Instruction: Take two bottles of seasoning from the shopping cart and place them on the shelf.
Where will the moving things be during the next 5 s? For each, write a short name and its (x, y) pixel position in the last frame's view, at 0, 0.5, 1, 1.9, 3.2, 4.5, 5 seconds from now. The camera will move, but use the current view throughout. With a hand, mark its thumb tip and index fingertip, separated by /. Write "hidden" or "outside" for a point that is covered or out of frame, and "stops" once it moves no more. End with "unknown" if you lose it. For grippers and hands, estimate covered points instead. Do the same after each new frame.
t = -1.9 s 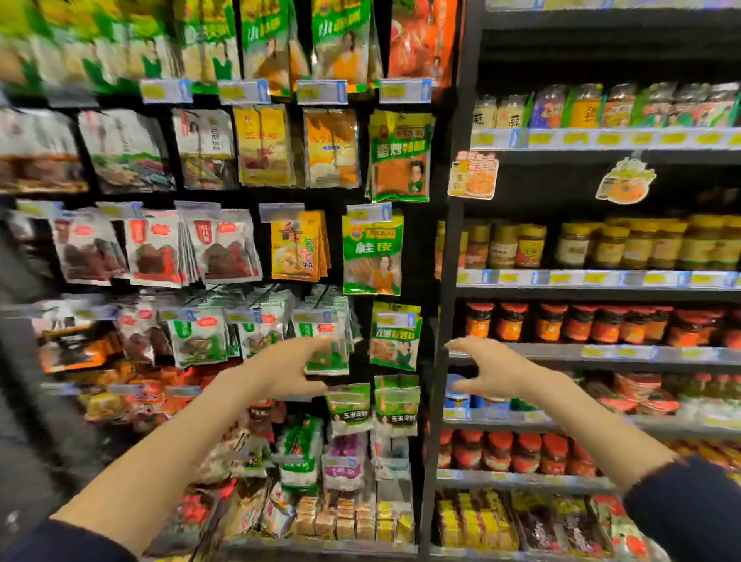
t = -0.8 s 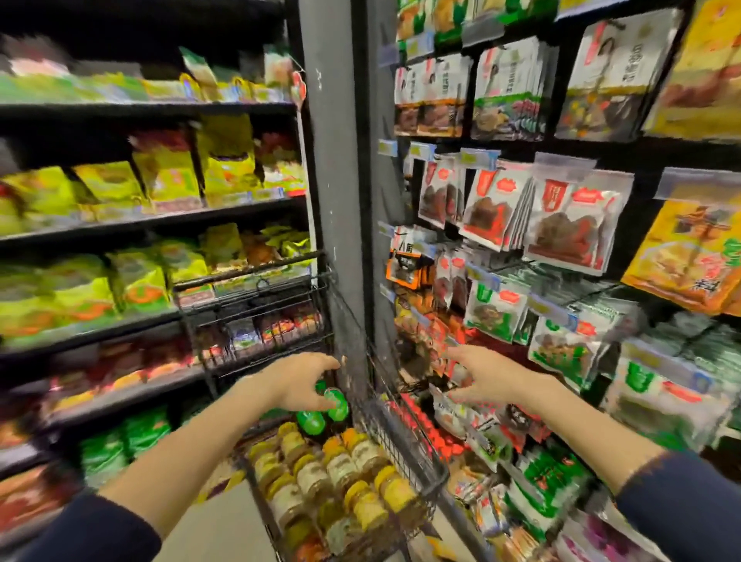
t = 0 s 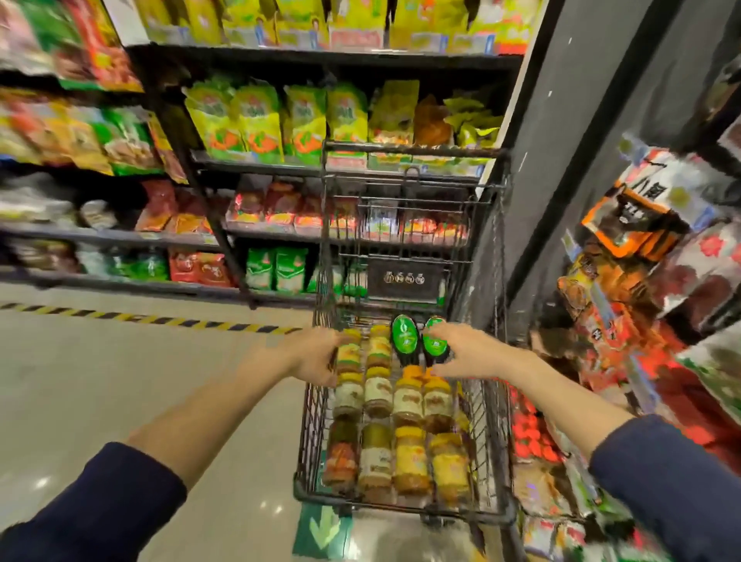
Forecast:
gold-lidded jar with red label: (340, 455) (340, 455) (340, 455) (343, 455) (340, 394) (730, 438) hidden
gold-lidded jar with cream label: (375, 458) (375, 458) (375, 458) (375, 453) (364, 451) outside hidden
left hand: (346, 376)/(353, 337) (341, 425)/(341, 391) (354, 458)/(360, 443) (357, 474)/(336, 450) (353, 412)/(346, 379) (706, 532)/outside unknown
right hand: (427, 369)/(422, 324) (388, 422)/(384, 385) (388, 459)/(387, 443) (383, 473)/(385, 440) (354, 465)/(366, 451) outside unknown

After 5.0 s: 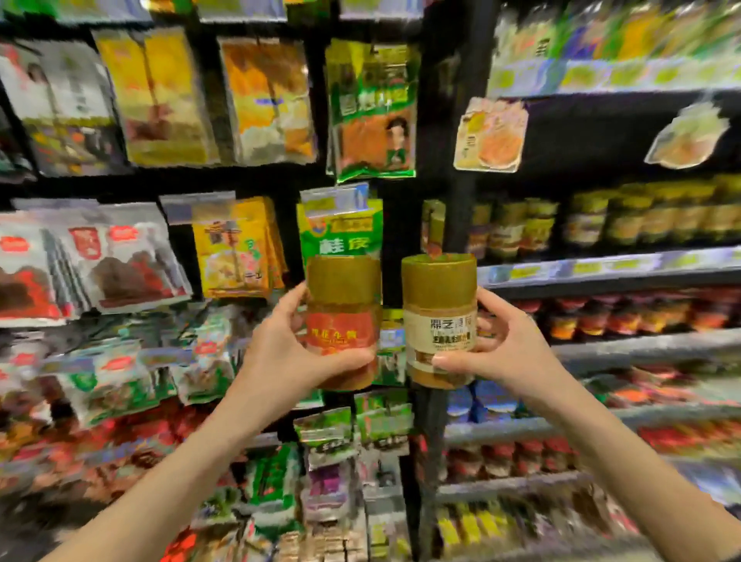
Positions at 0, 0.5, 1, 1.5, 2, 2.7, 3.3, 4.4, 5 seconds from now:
gold-lidded jar with red label: (343, 322) (621, 274) (573, 220) (508, 223) (500, 234) (488, 245) (504, 239) stops
gold-lidded jar with cream label: (439, 321) (702, 277) (636, 223) (575, 213) (567, 220) (568, 221) (541, 227) (524, 242) (528, 242)
left hand: (374, 362)/(329, 285) (655, 315)/(605, 244) (606, 243)/(553, 192) (534, 239)/(488, 203) (525, 254)/(483, 231) (510, 260)/(469, 237) (523, 255)/(479, 213) (501, 291)/(487, 249) (511, 290)/(495, 248)
right hand: (428, 368)/(436, 288) (698, 320)/(697, 248) (633, 253)/(642, 203) (576, 235)/(577, 194) (569, 239)/(568, 198) (566, 241)/(574, 200) (543, 245)/(543, 206) (523, 261)/(518, 226) (531, 251)/(522, 225)

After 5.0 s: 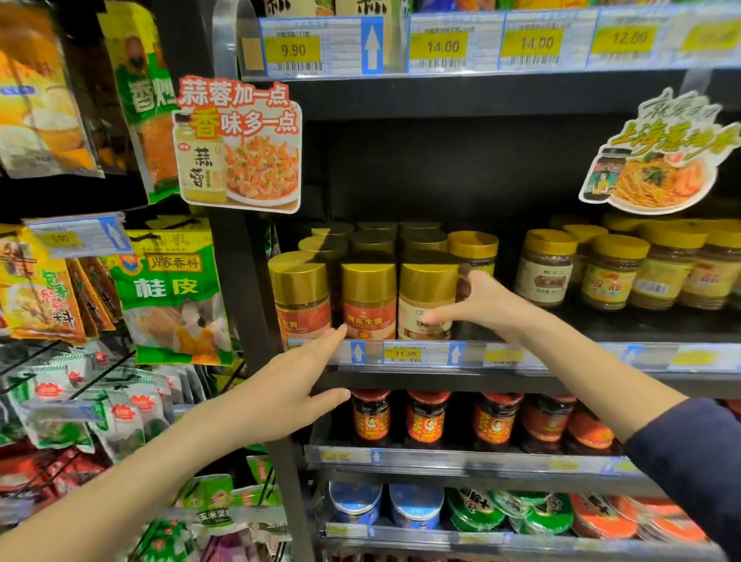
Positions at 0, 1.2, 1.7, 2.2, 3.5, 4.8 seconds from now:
left hand: (354, 390)/(352, 316) outside unknown
right hand: (418, 321)/(430, 275) outside outside outside outside outside

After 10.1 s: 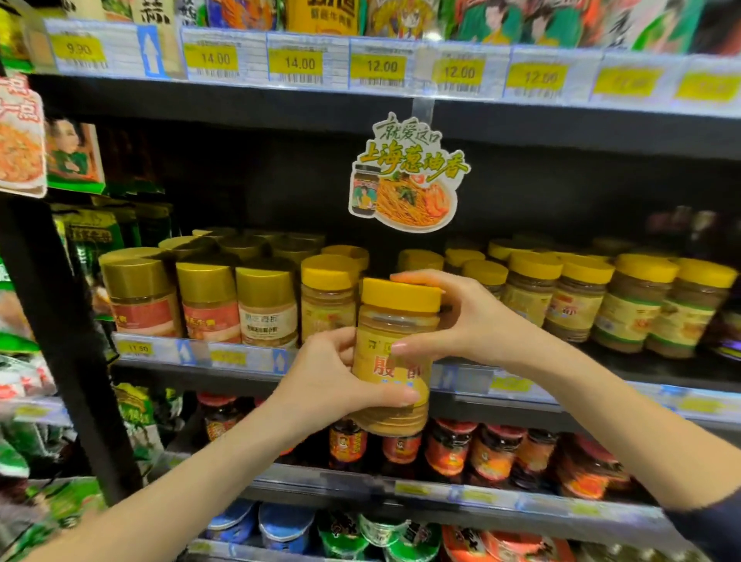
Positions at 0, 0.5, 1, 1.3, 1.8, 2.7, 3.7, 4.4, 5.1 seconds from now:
yellow-lidded jar with yellow label: (394, 356) (430, 304) (414, 306) (402, 310) (387, 307) (348, 321) hidden hidden hidden
left hand: (416, 402)/(401, 347) (427, 369)/(406, 294) (331, 394)/(314, 362) (330, 396)/(317, 352) (325, 402)/(316, 356) outside/(53, 451) unknown
right hand: (394, 349)/(383, 279) (435, 296)/(411, 235) (404, 310)/(406, 252) (393, 315)/(395, 257) (379, 317)/(382, 255) (260, 461)/(262, 371) outside outside outside

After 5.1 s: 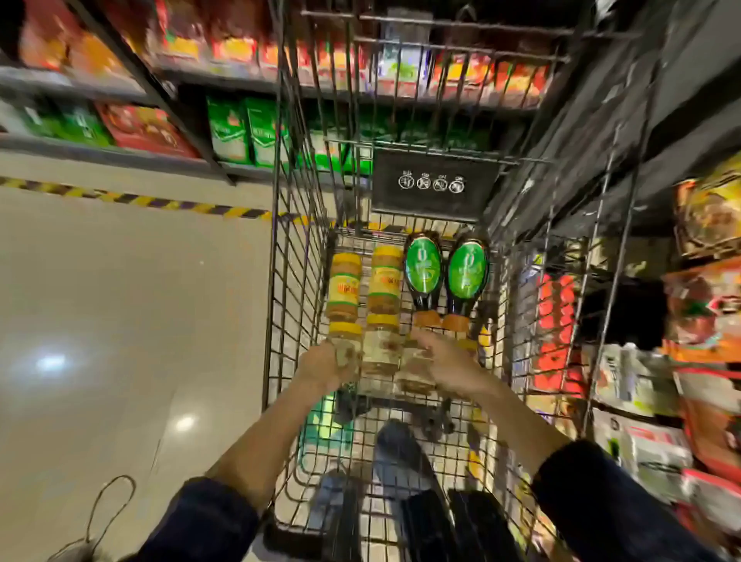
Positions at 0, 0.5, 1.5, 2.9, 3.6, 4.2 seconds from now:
yellow-lidded sesame paste jar with pale label: (344, 349) (344, 347) (346, 334) (328, 350) hidden hidden
yellow-lidded sesame paste jar with pale label: (381, 344) (381, 344) (380, 338) (442, 387) hidden hidden
left hand: (352, 362)/(338, 360) (367, 367)/(346, 355) (367, 356)/(357, 336) (340, 421)/(347, 361) unknown
right hand: (389, 361)/(409, 327) (403, 375)/(402, 346) (366, 361)/(381, 343) (404, 454)/(448, 366) unknown

